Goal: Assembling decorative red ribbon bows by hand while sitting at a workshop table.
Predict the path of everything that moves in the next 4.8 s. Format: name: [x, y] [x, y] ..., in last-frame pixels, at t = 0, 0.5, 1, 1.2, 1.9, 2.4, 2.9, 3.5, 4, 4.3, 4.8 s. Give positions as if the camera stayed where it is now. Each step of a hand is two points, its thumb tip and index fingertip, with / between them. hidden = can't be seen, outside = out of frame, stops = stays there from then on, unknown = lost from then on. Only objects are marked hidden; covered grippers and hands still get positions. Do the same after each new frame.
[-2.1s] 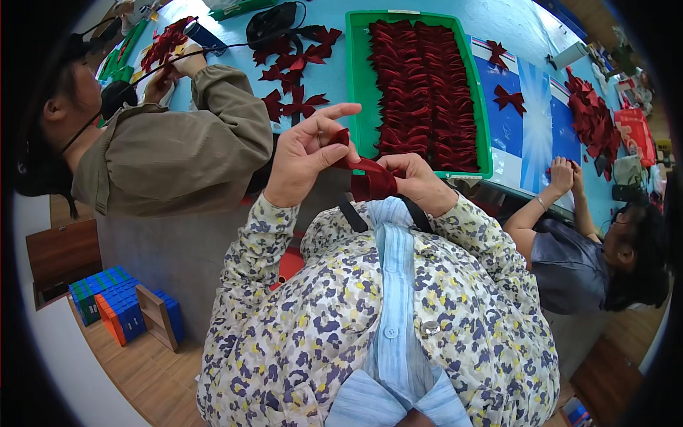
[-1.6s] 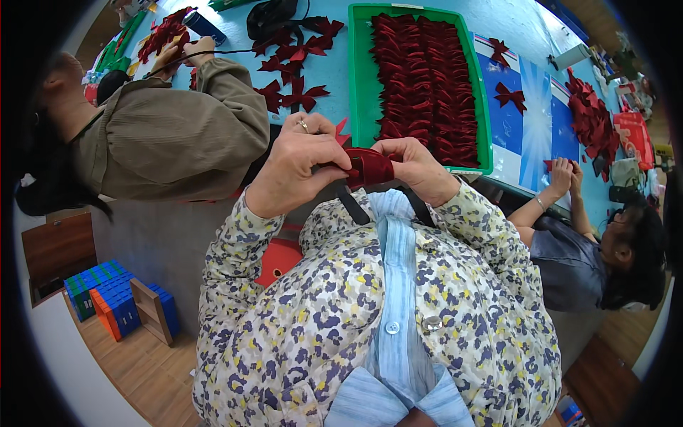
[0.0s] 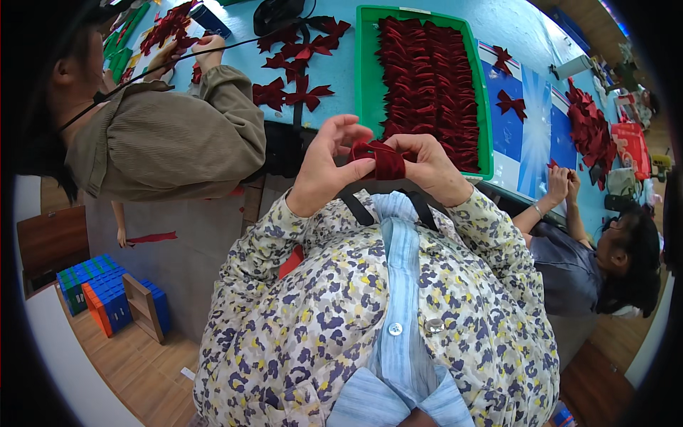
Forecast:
dark red velvet ribbon bow: [380, 161] [379, 171] [383, 171] [381, 169] [378, 163] [373, 164] [374, 165] [375, 164] [359, 158] stops
left hand: [370, 161]/[360, 123] [377, 174]/[378, 144] [380, 173]/[381, 158] [381, 169]/[379, 154] [344, 166]/[335, 140] [356, 173]/[366, 161] [374, 174]/[376, 148] [375, 167]/[375, 148] [359, 161]/[366, 144] [366, 162]/[371, 144] [374, 165]/[370, 144]
right hand: [381, 163]/[379, 164] [379, 173]/[378, 172] [383, 174]/[384, 172] [381, 171]/[379, 169] [387, 165]/[381, 163] [384, 167]/[378, 163] [385, 168]/[381, 164] [388, 164]/[397, 155] [392, 164]/[400, 154] [393, 168]/[391, 159] [385, 170]/[376, 157]

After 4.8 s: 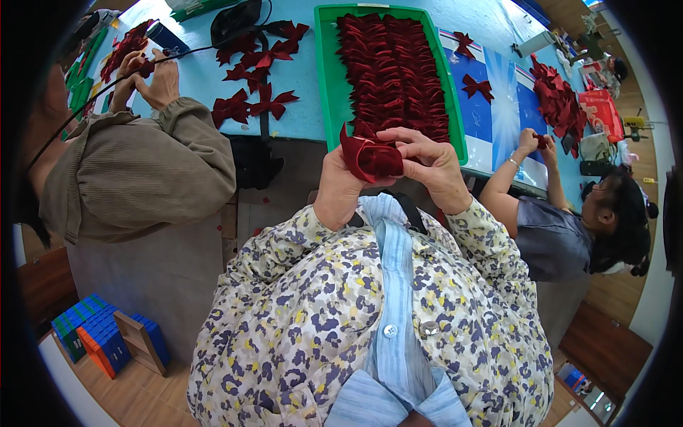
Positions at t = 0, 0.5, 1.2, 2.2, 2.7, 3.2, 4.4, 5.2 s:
dark red velvet ribbon bow: [371, 157] [371, 150] [378, 139] [370, 135] [368, 137] [394, 148] [377, 143] [381, 147]
left hand: [384, 164]/[380, 143] [379, 155]/[381, 137] [377, 143]/[383, 128] [376, 143]/[376, 125] [377, 149]/[374, 133] [391, 145]/[393, 137] [374, 150]/[368, 138] [379, 148]/[373, 139]
right hand: [396, 169]/[388, 155] [401, 158]/[401, 156] [423, 141]/[419, 136] [414, 130]/[420, 123] [380, 151]/[382, 144] [447, 131]/[444, 121] [384, 158]/[395, 151] [395, 155]/[400, 149]

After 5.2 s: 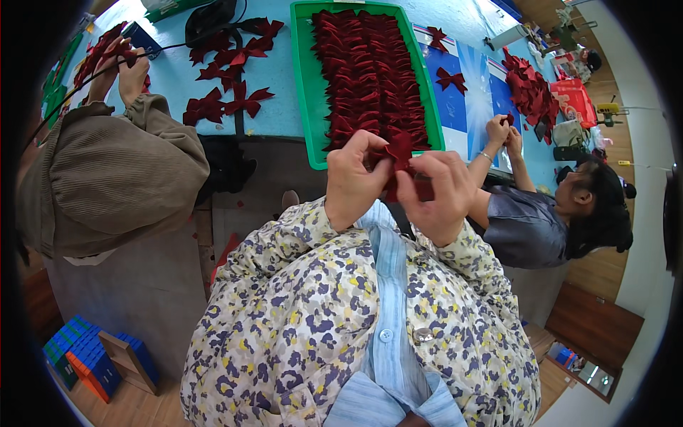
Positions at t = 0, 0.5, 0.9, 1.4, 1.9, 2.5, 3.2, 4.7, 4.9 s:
dark red velvet ribbon bow: [396, 157] [423, 141] [437, 143] [429, 151] [425, 172] [401, 185] [387, 186] [413, 193] [410, 192]
left hand: [391, 157]/[386, 147] [413, 138]/[415, 133] [426, 138]/[434, 126] [425, 150]/[430, 135] [419, 163]/[433, 165] [397, 186]/[413, 176] [390, 180]/[400, 182] [381, 184]/[403, 170] [388, 183]/[403, 171]
right hand: [410, 167]/[418, 162] [453, 158]/[460, 152] [471, 154]/[474, 148] [457, 162]/[456, 155] [446, 173]/[446, 167] [420, 192]/[424, 189] [406, 202]/[411, 196] [433, 200]/[432, 194] [430, 200]/[429, 194]

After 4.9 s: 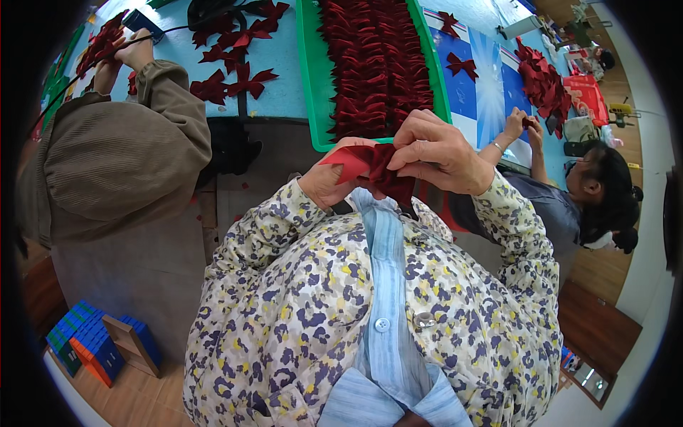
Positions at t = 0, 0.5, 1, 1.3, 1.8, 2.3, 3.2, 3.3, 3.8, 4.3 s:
dark red velvet ribbon bow: [378, 168] [374, 168] [378, 169] [409, 161] [422, 166] [415, 170] [481, 108] [482, 106] [464, 92] [438, 81]
left hand: [350, 159]/[372, 143] [360, 162]/[375, 142] [389, 163]/[402, 155] [413, 151]/[416, 152] [429, 156]/[431, 159] [426, 155]/[429, 159] [464, 97]/[474, 89] [470, 100]/[470, 86] [436, 81]/[449, 72] [427, 78]/[441, 68]
right hand: [402, 174]/[398, 167] [398, 172]/[399, 168] [402, 173]/[400, 168] [446, 152]/[447, 143] [447, 165]/[446, 159] [442, 171]/[444, 165] unknown

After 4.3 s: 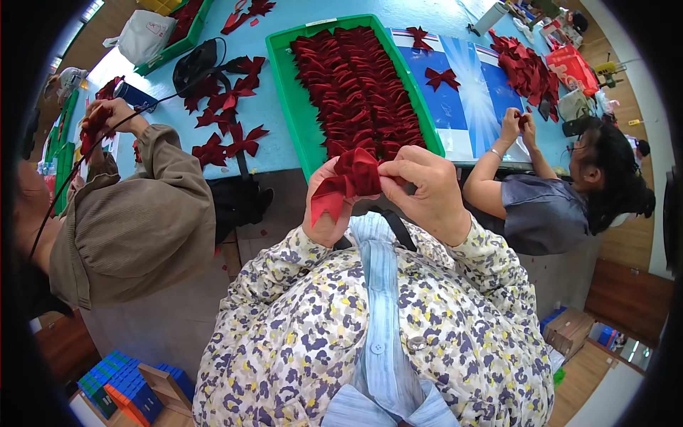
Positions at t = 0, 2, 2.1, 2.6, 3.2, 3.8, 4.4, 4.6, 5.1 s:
dark red velvet ribbon bow: [351, 177] [349, 186] [349, 186] [353, 185] [354, 184] [343, 188] [337, 192] [339, 191] [331, 197]
left hand: [332, 190]/[361, 156] [327, 178]/[344, 171] [324, 177]/[342, 169] [329, 179]/[347, 169] [347, 186]/[343, 170] [336, 185]/[337, 178] [339, 188]/[339, 184] stops
right hand: [384, 180]/[384, 172] [384, 177]/[388, 173] [388, 182]/[391, 177] [388, 175]/[389, 186] [385, 178]/[386, 191] [359, 206]/[361, 199] [346, 205]/[345, 198] [350, 197]/[354, 190] [345, 206]/[339, 200]

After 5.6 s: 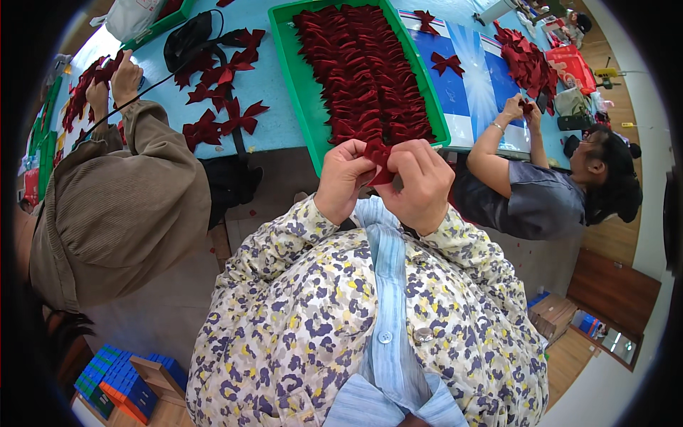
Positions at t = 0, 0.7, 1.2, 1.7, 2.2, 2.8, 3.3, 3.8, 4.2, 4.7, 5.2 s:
dark red velvet ribbon bow: [379, 159] [400, 143] [399, 123] [625, 237] [630, 169] [384, 165] [377, 171] [378, 166] [374, 171] [366, 178] [363, 177]
left hand: [374, 161]/[374, 149] [397, 142]/[403, 127] [394, 126]/[391, 112] [616, 236]/[615, 217] [626, 167]/[613, 141] [383, 166]/[376, 145] [372, 177]/[371, 149] [371, 174]/[371, 148] [373, 177]/[373, 155] [368, 181]/[373, 161] [361, 175]/[367, 158]
right hand: [379, 176]/[388, 168] [450, 153]/[451, 145] [447, 139]/[450, 126] [641, 245]/[638, 227] [640, 172]/[638, 159] [435, 169]/[427, 160] [431, 143]/[425, 145] [423, 164]/[431, 151] [410, 162]/[416, 153] [403, 170]/[408, 165] [405, 171]/[410, 166]

